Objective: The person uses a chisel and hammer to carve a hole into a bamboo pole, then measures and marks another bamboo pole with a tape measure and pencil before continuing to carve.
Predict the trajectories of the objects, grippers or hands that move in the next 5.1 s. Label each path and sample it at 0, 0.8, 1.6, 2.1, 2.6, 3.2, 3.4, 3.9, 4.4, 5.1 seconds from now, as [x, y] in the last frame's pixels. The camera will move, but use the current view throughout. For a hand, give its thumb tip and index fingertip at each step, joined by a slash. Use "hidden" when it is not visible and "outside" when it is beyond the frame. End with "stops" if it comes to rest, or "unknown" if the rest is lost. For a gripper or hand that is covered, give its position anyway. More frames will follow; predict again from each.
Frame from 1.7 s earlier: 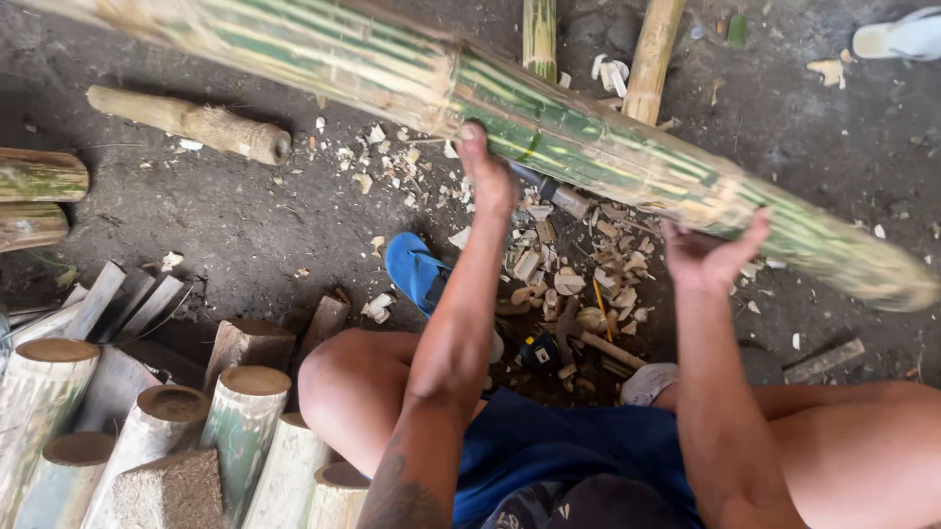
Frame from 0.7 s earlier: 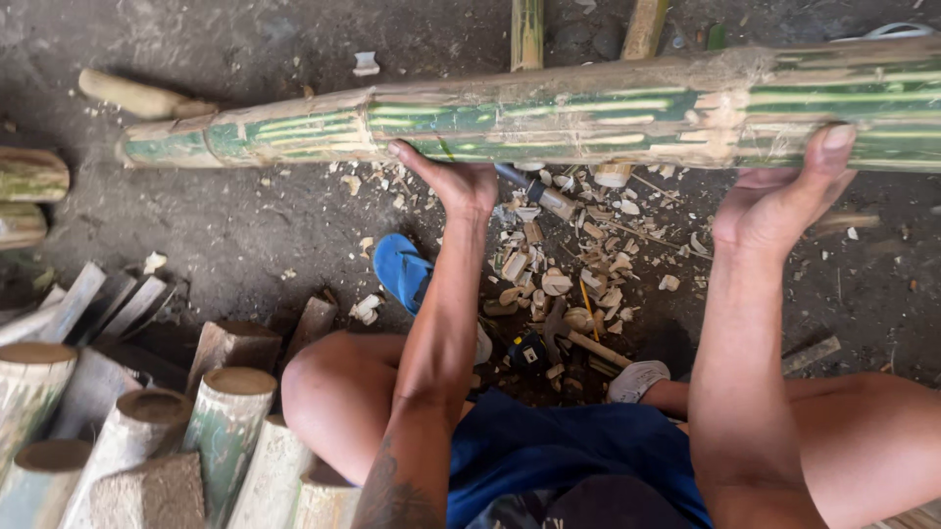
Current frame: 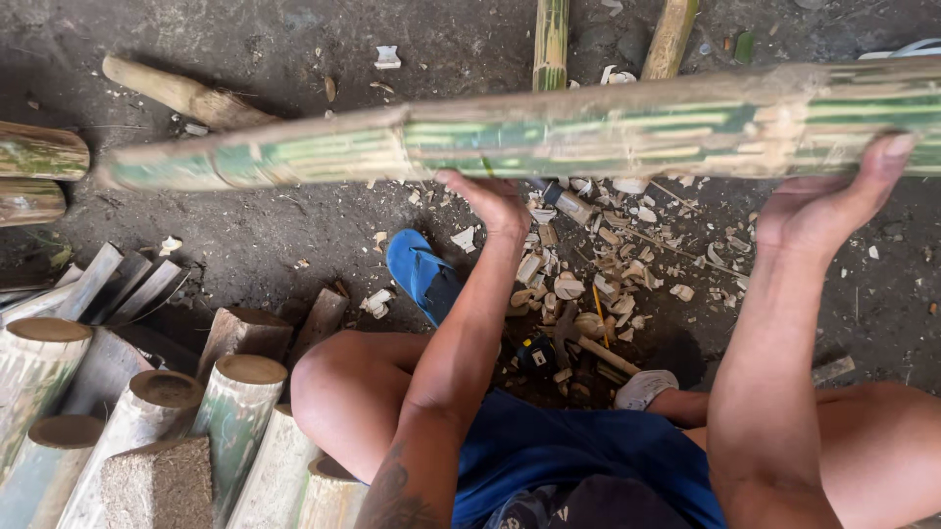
long bamboo pole with two holes: [551, 132] [553, 165] [408, 207] [416, 203] [409, 208] [191, 179] [212, 199] stops
shorter green-streaked bamboo pole: [24, 397] [24, 397] [24, 397] [24, 397] [24, 397] [24, 397] [24, 397] [24, 397] [24, 397] outside
left hand: [434, 179]/[445, 149] [515, 161]/[493, 178] [437, 211]/[397, 222] [516, 232]/[479, 252] [508, 227]/[479, 247] [358, 176]/[337, 184] [356, 144]/[339, 133] [289, 250]/[281, 235] [196, 365]/[179, 365] [112, 429]/[59, 451]
right hand: [877, 160]/[895, 117] [844, 199]/[823, 210] [548, 252]/[543, 255] [646, 296]/[667, 243] [664, 313]/[674, 256] [437, 245]/[432, 210] [364, 256]/[360, 232] [296, 291]/[297, 274] [255, 361]/[257, 352] [99, 383]/[103, 358]

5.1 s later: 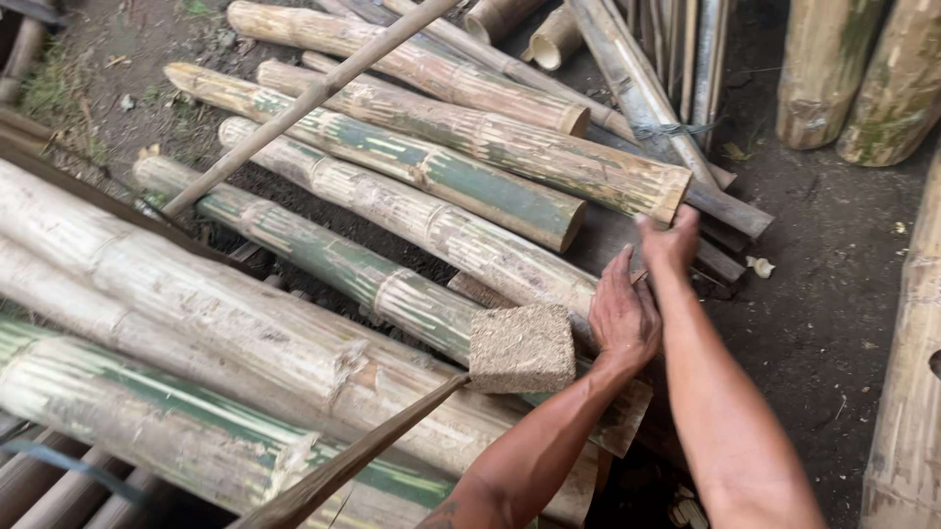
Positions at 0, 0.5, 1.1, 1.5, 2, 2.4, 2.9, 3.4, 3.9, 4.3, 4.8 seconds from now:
shorter green-streaked bamboo pole: [478, 135] [521, 186] outside outside outside outside outside stops
left hand: [643, 282]/[624, 245] [625, 295]/[600, 266] [697, 338]/[711, 335] outside outside outside outside outside outside outside outside
right hand: [644, 214]/[668, 210] [754, 252]/[772, 250] outside outside outside outside outside outside outside outside outside

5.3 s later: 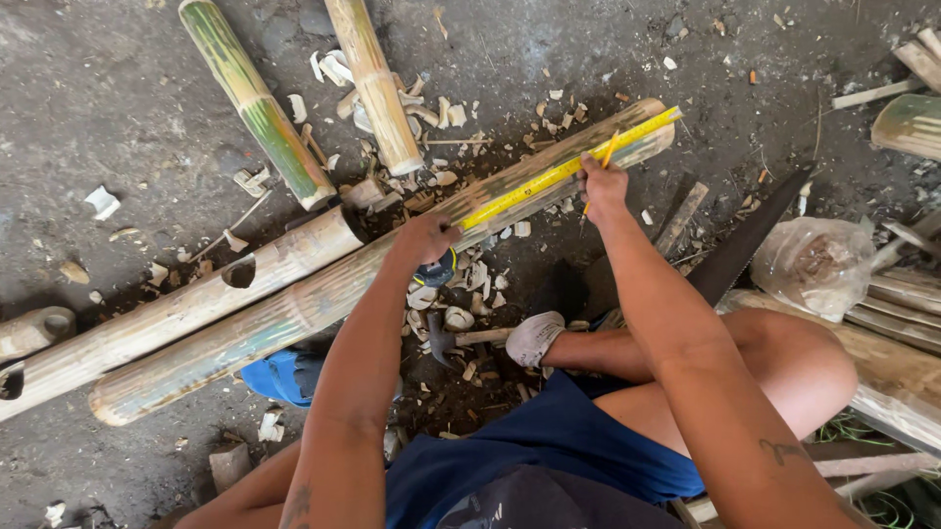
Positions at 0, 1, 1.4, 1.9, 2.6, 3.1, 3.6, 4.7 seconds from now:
black and yellow tape measure: [434, 266] [315, 303] [31, 513] outside outside outside outside [70, 463]
yellow pencil: [601, 170] [407, 214] [233, 364] [198, 381] [202, 374] [198, 372] [203, 371] [222, 345]
left hand: [463, 230]/[449, 225] [375, 245]/[362, 244] [141, 403]/[137, 411] [84, 441]/[78, 456] [76, 442]/[83, 452] [80, 434]/[86, 451] [86, 437]/[89, 451] [157, 386]/[143, 393]
right hand: [586, 156]/[586, 167] [413, 223]/[423, 218] [250, 360]/[242, 343] [229, 383]/[214, 359] [230, 380]/[218, 356] [231, 379]/[209, 353] [235, 379]/[212, 352] [238, 348]/[245, 342]

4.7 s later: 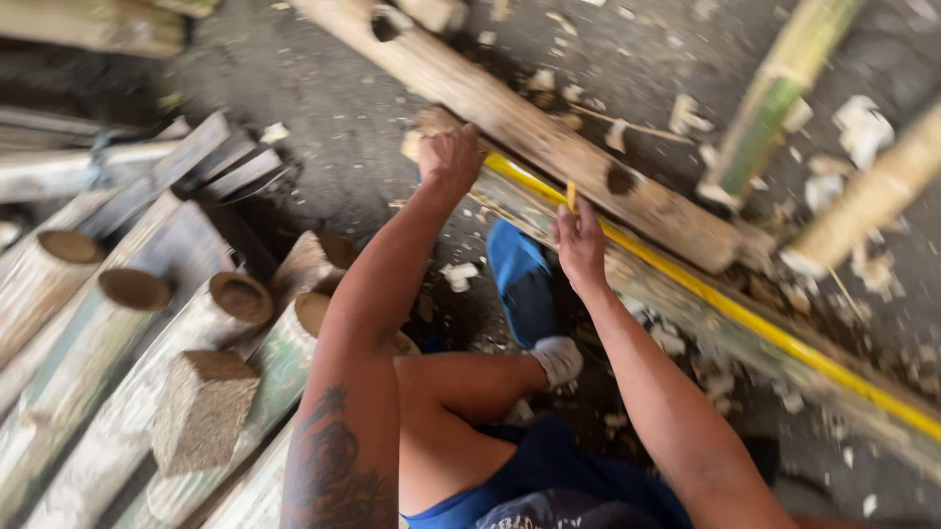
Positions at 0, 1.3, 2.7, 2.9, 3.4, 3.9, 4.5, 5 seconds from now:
black and yellow tape measure: [453, 165] [654, 314] [711, 437] [740, 433] [667, 378] [715, 381] [737, 401] [653, 348]
yellow pencil: [570, 200] [759, 373] [854, 502] [888, 433] [679, 312] [703, 320] [742, 339] [777, 342]
left hand: [484, 154]/[469, 143] [697, 307]/[679, 279] [771, 441]/[759, 452] [789, 407]/[786, 427] [668, 330]/[657, 323] [559, 230]/[552, 240] [578, 232]/[574, 244] [642, 303]/[652, 307]
right hand: [563, 211]/[563, 207] [739, 349]/[740, 344] [868, 481]/[848, 458] [837, 415]/[833, 403] [667, 339]/[653, 331] [697, 334]/[713, 337] [732, 356]/[748, 356] [767, 329]/[728, 334]

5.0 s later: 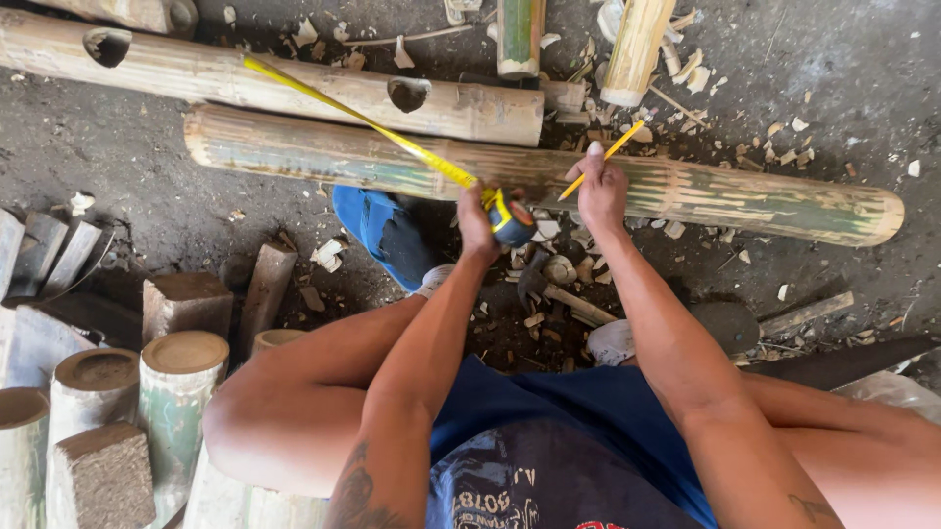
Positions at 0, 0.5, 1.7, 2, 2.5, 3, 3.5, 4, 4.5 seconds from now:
black and yellow tape measure: [509, 220] [486, 234] [488, 188] stops
yellow pencil: [603, 159] [597, 183] [721, 192] [707, 201] [706, 192] [734, 196] [726, 183] [725, 191] [619, 209]
left hand: [478, 186]/[490, 186] [462, 195]/[477, 202] [552, 185]/[521, 185] [545, 184]/[523, 184] [547, 185]/[519, 188] [549, 185]/[525, 181] [553, 186]/[528, 181] [542, 183]/[525, 177] [537, 184]/[523, 183]
right hand: [588, 152]/[567, 175] [573, 175]/[576, 181] [675, 196]/[674, 202] [672, 193]/[666, 204] [671, 196]/[666, 201] [715, 197]/[690, 210] [688, 187]/[694, 189] [681, 192]/[691, 193] [613, 189]/[605, 184]

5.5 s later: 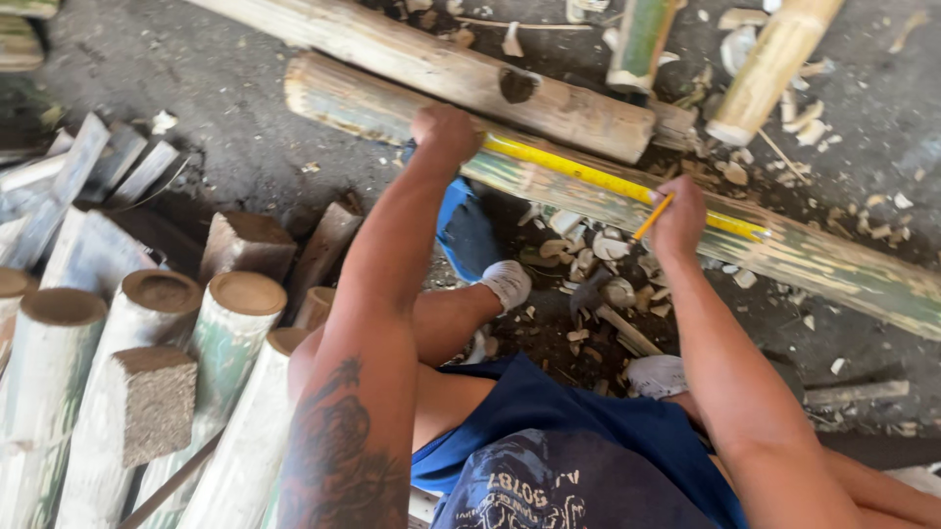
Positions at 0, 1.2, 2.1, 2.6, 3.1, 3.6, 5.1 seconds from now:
shorter green-streaked bamboo pole: [625, 191] [625, 191] [625, 191] [625, 191] [625, 191] [625, 191] [724, 239]
black and yellow tape measure: [438, 144] [434, 134] [464, 154] [464, 155] [466, 152] [475, 160] [557, 271]
yellow pencil: [651, 217] [556, 169] [670, 193] [650, 199] [649, 202] [648, 207] [714, 239]
left hand: [478, 132]/[459, 130] [471, 130]/[462, 129] [512, 155]/[482, 145] [509, 154]/[480, 145] [506, 154]/[481, 146] [506, 156]/[488, 148] [550, 223]/[578, 159]
right hand: [660, 191]/[665, 193] [524, 151]/[530, 154] [653, 195]/[652, 192] [639, 177]/[644, 177] [643, 183]/[647, 181] [644, 182]/[649, 180] [716, 267]/[719, 206]

